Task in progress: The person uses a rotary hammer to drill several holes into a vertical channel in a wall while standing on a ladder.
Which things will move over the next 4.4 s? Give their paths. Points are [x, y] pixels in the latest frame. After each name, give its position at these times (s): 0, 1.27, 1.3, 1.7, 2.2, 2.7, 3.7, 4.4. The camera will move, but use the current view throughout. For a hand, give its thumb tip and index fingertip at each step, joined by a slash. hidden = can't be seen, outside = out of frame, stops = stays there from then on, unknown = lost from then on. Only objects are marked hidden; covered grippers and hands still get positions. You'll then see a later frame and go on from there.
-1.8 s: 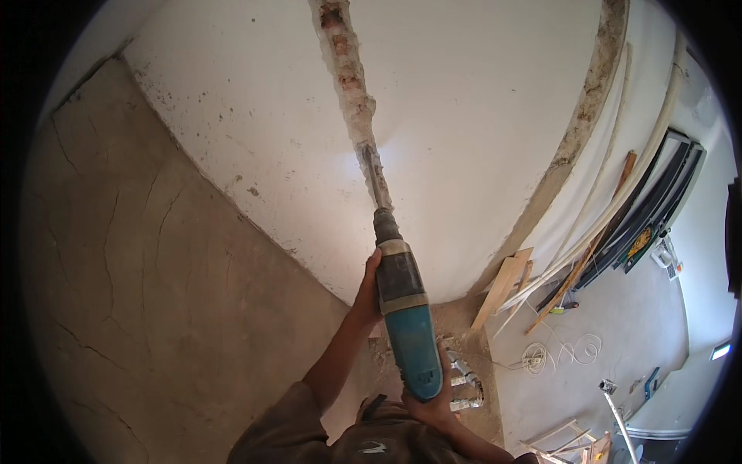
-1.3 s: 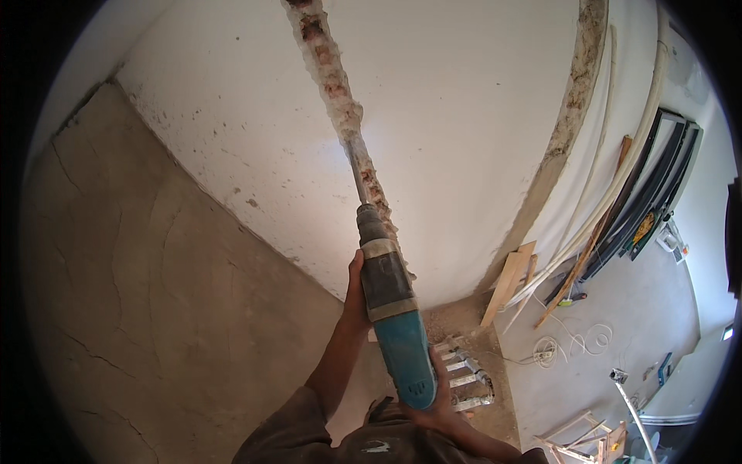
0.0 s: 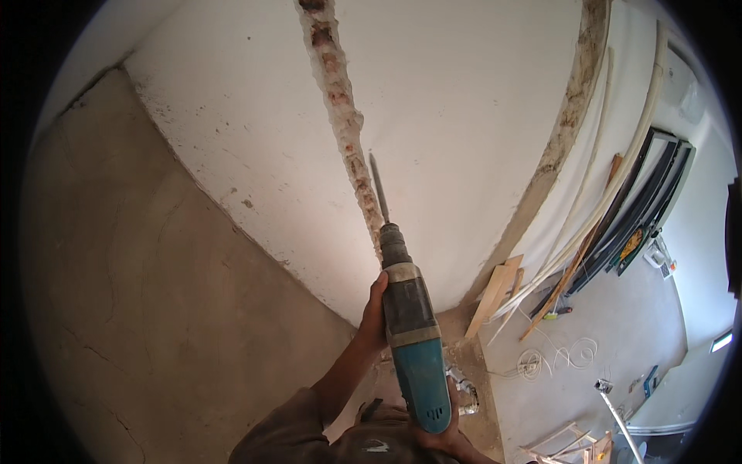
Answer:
teal Makita rotary hammer: [414, 336] [484, 214] [494, 197] [479, 224] [420, 303] [400, 296] [392, 312] [420, 310]
left hand: [375, 269]/[410, 274] [409, 174]/[448, 176] [412, 164]/[451, 167] [417, 178]/[445, 182] [381, 245]/[405, 248] [361, 238]/[394, 242] [361, 247]/[391, 252] [384, 247]/[410, 249]
right hand: [405, 419]/[419, 384] [546, 334]/[558, 267] [563, 313]/[569, 250] [541, 326]/[550, 269] [431, 398]/[450, 359] [408, 391]/[438, 343] [395, 397]/[428, 356] [426, 402]/[453, 358]

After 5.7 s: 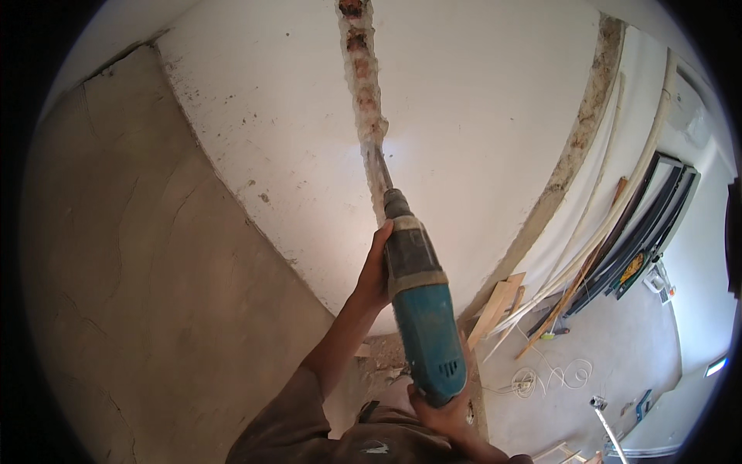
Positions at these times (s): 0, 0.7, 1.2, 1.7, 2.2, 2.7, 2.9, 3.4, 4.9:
teal Makita rotary hammer: [419, 284] [413, 299] [415, 323] [407, 313] [411, 315] [413, 333] [407, 337] [408, 328] [406, 325]
left hand: [386, 222]/[414, 231] [385, 234]/[407, 242] [384, 257]/[412, 263] [377, 252]/[405, 257] [386, 266]/[409, 263] [385, 274]/[409, 279] [381, 276]/[406, 280] [384, 266]/[405, 273] [385, 262]/[401, 269]
right hand: [412, 391]/[461, 338] [409, 397]/[439, 352] [406, 408]/[446, 364] [402, 388]/[431, 350] [409, 361]/[431, 330] [410, 391]/[436, 355] [404, 401]/[435, 361] [400, 395]/[425, 357] [397, 391]/[394, 377]

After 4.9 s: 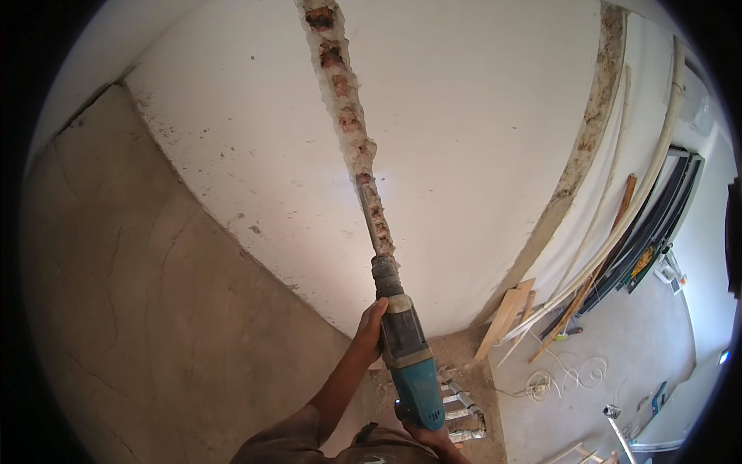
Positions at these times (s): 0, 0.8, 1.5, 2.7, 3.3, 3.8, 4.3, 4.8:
teal Makita rotary hammer: [409, 357] [399, 347] [458, 315] [370, 139] [308, 115] [270, 80] [376, 111] [489, 403]
left hand: [383, 297]/[402, 302] [366, 281]/[404, 287] [388, 242]/[440, 243] [329, 155]/[378, 113] [308, 146]/[358, 94] [299, 134]/[337, 74] [320, 134]/[368, 94] [471, 359]/[483, 354]
right hand: [403, 420]/[400, 406] [407, 419]/[441, 372] [481, 447]/[552, 367] outside unknown

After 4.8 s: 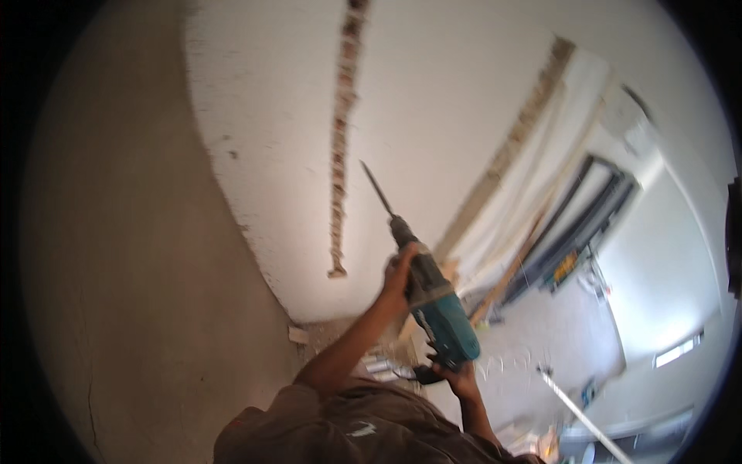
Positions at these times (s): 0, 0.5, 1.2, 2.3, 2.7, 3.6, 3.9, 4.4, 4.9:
teal Makita rotary hammer: [432, 298] [440, 292] [410, 114] [383, 7] [386, 132] [393, 287] [381, 285] [354, 271] [321, 261]
left hand: [415, 247]/[422, 252] [417, 221]/[426, 228] [358, 95]/[395, 91] [338, 34]/[364, 14] [334, 106]/[370, 98] [364, 221]/[387, 229] [352, 213]/[377, 220] [334, 198]/[359, 211] [311, 188]/[343, 193]
right hand: [432, 371]/[440, 345] [437, 364]/[443, 344] [456, 185]/[471, 119] outside [426, 200]/[451, 133] [393, 365]/[426, 321] [378, 361]/[403, 319] [374, 321]/[352, 316] [341, 312]/[314, 317]

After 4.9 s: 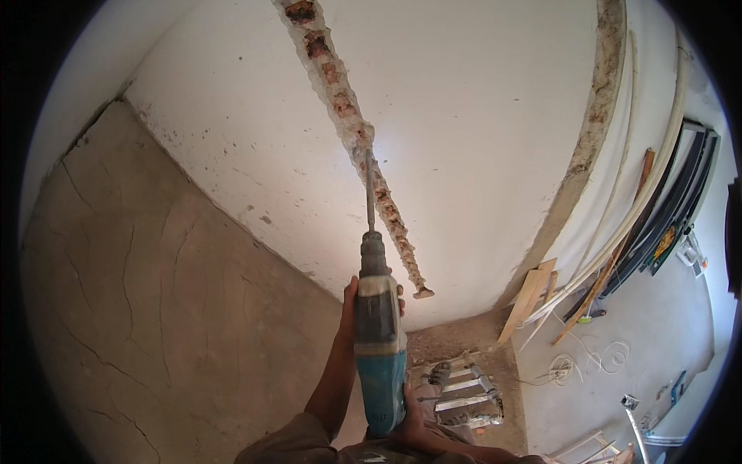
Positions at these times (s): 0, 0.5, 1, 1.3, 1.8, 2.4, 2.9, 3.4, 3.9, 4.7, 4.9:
teal Makita rotary hammer: [379, 348] [444, 331] [421, 337] [407, 336] [423, 345] [429, 338] [420, 349] [414, 343] [406, 334] [407, 305] [412, 301]
left hand: [354, 274]/[395, 270] [413, 269]/[418, 265] [388, 275]/[407, 275] [375, 268]/[402, 272] [394, 279]/[420, 281] [400, 280]/[413, 276] [388, 284]/[405, 283] [385, 273]/[413, 276] [371, 269]/[395, 270] [394, 264]/[389, 251] [405, 261]/[394, 247]
right hand: [404, 392]/[380, 389] [439, 394]/[437, 380] [416, 405]/[423, 387] [403, 404]/[441, 366] [415, 412]/[449, 375] [426, 395]/[425, 384] [411, 403]/[437, 371] [407, 405]/[444, 368] [402, 396]/[426, 356] [395, 347]/[400, 330] [403, 340]/[403, 328]

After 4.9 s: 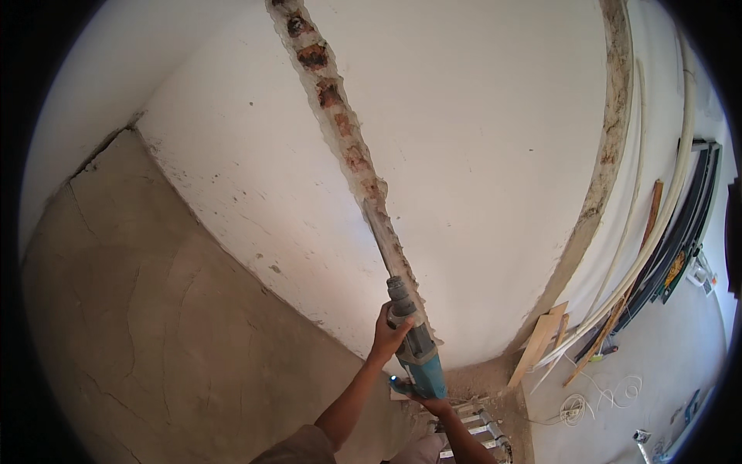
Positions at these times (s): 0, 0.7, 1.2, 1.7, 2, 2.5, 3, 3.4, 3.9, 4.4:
teal Makita rotary hammer: [420, 355] [448, 415] [441, 391] [467, 355] [458, 388] [442, 411] [409, 392] [383, 396] [399, 415] [389, 403]
left hand: [413, 318]/[402, 303] [420, 348]/[427, 330] [411, 327]/[428, 322] [453, 308]/[439, 302] [430, 333]/[432, 321] [407, 352]/[438, 355] [378, 328]/[414, 328] [355, 334]/[396, 327] [373, 348]/[415, 346] [367, 335]/[408, 335]
right hand: [409, 392]/[410, 380] [422, 439]/[425, 426] [435, 449]/[439, 438] [467, 422]/[467, 403] [449, 448]/[448, 429] outside/[435, 459] outside/[442, 429] outside/[402, 432] outside/[413, 450] outside/[410, 442]

